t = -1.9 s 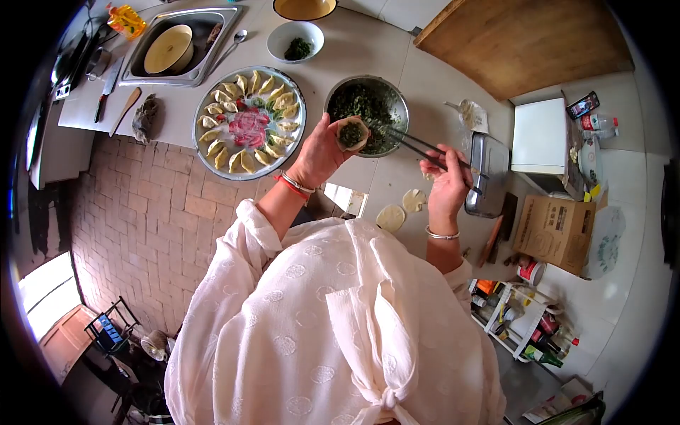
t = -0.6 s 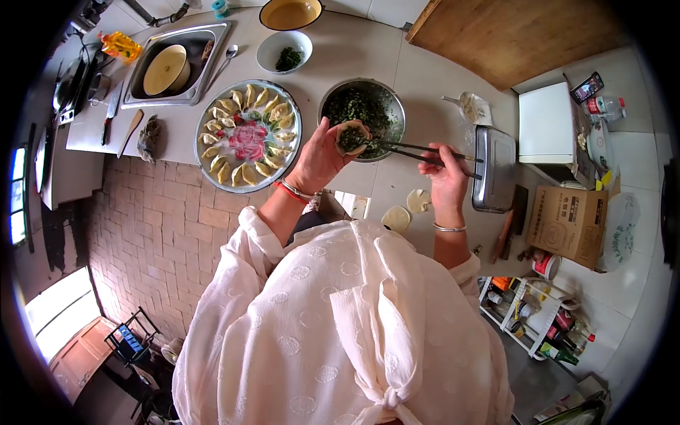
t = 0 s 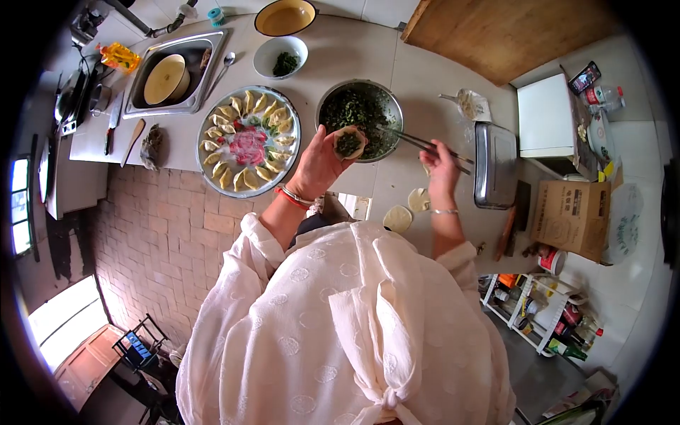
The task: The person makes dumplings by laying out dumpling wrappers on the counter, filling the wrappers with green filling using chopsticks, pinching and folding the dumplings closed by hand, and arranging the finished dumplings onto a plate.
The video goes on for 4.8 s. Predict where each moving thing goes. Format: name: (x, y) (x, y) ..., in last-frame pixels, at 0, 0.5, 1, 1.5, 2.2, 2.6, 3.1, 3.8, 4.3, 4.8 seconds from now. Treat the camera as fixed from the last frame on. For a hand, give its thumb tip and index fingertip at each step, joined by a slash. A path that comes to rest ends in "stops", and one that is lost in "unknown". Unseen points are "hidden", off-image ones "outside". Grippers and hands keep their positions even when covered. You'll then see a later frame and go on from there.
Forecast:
pair of dark chopsticks: (427, 147) (410, 141) stops
dumpling with green filling: (348, 142) (360, 149) (379, 173) (377, 177) (384, 176) (388, 183) (384, 183) (390, 176) (408, 170) (420, 184)
left hand: (322, 124)/(355, 128) (348, 146)/(368, 134) (384, 192)/(395, 159) (370, 170)/(385, 167) (375, 171)/(390, 167) (384, 180)/(391, 176) (384, 184)/(389, 176) (386, 173)/(390, 171) (405, 162)/(427, 159) (414, 180)/(424, 171)
right hand: (441, 142)/(434, 142) (394, 171)/(397, 167) (387, 182)/(391, 177) (382, 170)/(391, 169) (397, 188)/(400, 183) (393, 190)/(404, 179) (397, 191)/(404, 186) (401, 178)/(404, 180) (423, 174)/(418, 172) (419, 185)/(422, 182)

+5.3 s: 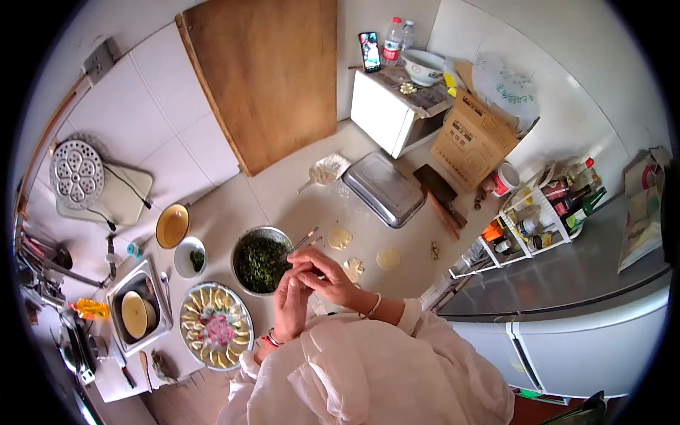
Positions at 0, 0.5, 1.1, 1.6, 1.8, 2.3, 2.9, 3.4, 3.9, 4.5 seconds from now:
dumpling with green filling: hidden hidden (278, 281) (286, 287) (288, 288) (287, 285) (287, 291) (279, 295) (273, 298) hidden
left hand: (291, 278)/(307, 266) (293, 292)/(310, 286) (251, 282)/(279, 258) (269, 288)/(285, 260) (298, 291)/(271, 263) (296, 288)/(272, 260) (301, 291)/(284, 263) (294, 294)/(277, 266) (290, 300)/(269, 270) (297, 308)/(267, 277)
right hand: (300, 276)/(294, 261) (299, 289)/(288, 287) (317, 243)/(306, 243) (298, 272)/(303, 272) (303, 275)/(306, 278) (306, 270)/(298, 250) (301, 279)/(296, 278) (285, 280)/(284, 283) (278, 287)/(276, 288) (278, 301)/(275, 297)

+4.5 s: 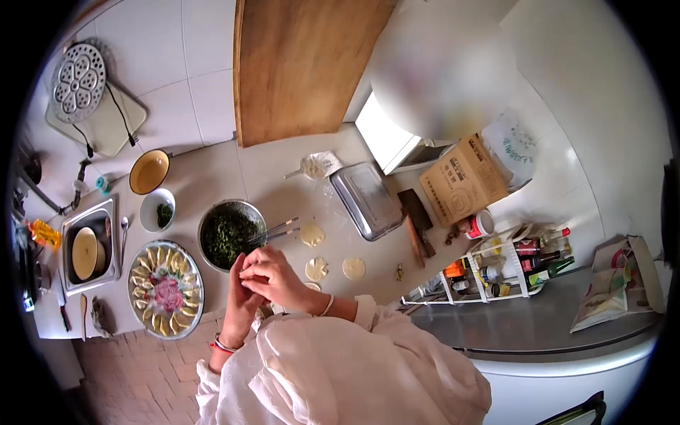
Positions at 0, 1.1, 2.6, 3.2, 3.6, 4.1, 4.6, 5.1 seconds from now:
dumpling with green filling: hidden (190, 307) (150, 293) stops
round dumpling wrapper: (311, 234) (311, 234) (311, 234) (311, 234) (310, 233) (269, 283) (223, 301) (215, 297)
left hand: (264, 294)/(241, 254) (184, 311)/(175, 299) (180, 323)/(178, 316) (243, 284)/(245, 276) (291, 287)/(296, 281) (248, 278)/(271, 270) (218, 295)/(226, 289) (212, 291)/(220, 288)
right hand: (248, 281)/(247, 276) (181, 305)/(180, 302) (160, 300)/(154, 298) (340, 260)/(342, 257) (315, 229)/(321, 226) (276, 279)/(276, 266) (279, 238)/(282, 232) (255, 220)/(253, 220)

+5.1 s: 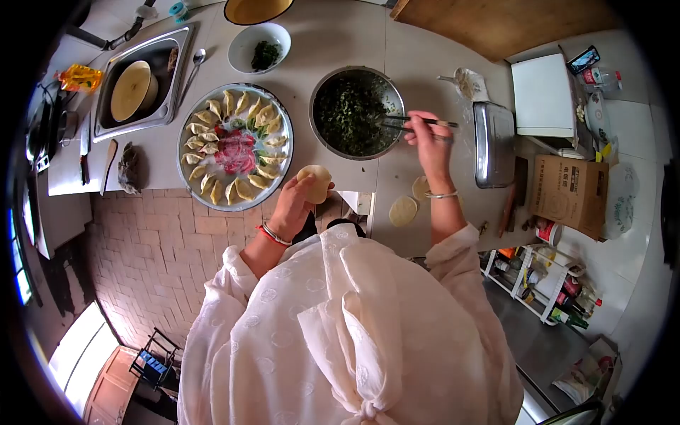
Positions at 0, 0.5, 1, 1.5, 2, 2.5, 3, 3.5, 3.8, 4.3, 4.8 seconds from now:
pair of dark chopsticks: (418, 123) (402, 125) (414, 129) (424, 149) (424, 169) (427, 155) (409, 126) (393, 117) (389, 112) (415, 128) (428, 145)
round dumpling wrapper: (313, 183) (322, 171) (319, 149) (358, 123) (359, 128) (345, 130) (318, 154) (314, 145) (315, 139) (330, 116) (351, 115)
left hand: (312, 174)/(322, 172) (319, 161)/(329, 160) (311, 139)/(326, 136) (339, 107)/(363, 109) (335, 110)/(367, 111) (321, 115)/(352, 114) (298, 140)/(326, 139) (293, 133)/(319, 130) (294, 126)/(319, 124) (307, 102)/(335, 100) (326, 97)/(357, 98)
right hand: (414, 116)/(410, 113) (409, 117)/(404, 116) (420, 121)/(413, 119) (438, 148)/(430, 140) (434, 171)/(429, 164) (447, 154)/(439, 147) (413, 118)/(408, 115) (401, 109)/(397, 109) (397, 105)/(392, 104) (426, 123)/(420, 120) (442, 147)/(435, 138)

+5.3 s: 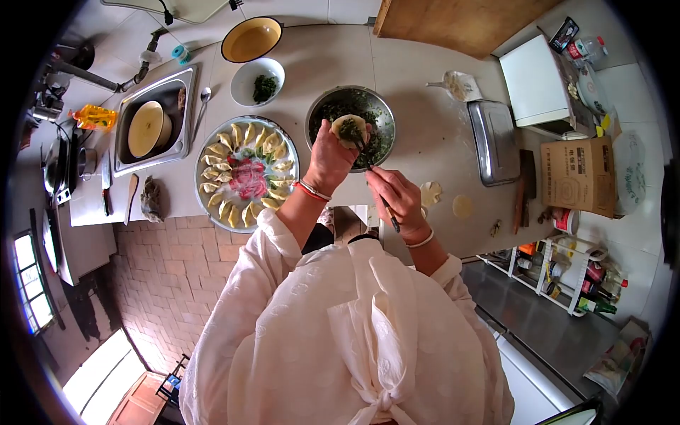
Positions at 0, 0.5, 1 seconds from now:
pair of dark chopsticks: (377, 186) (404, 160) (404, 135)
round dumpling wrapper: (348, 132) (346, 132) (314, 152)
left hand: (324, 119)/(357, 115) (319, 119)/(351, 114) (289, 142)/(318, 138)
right hand: (375, 185)/(369, 175) (417, 160)/(409, 152) (408, 130)/(404, 127)

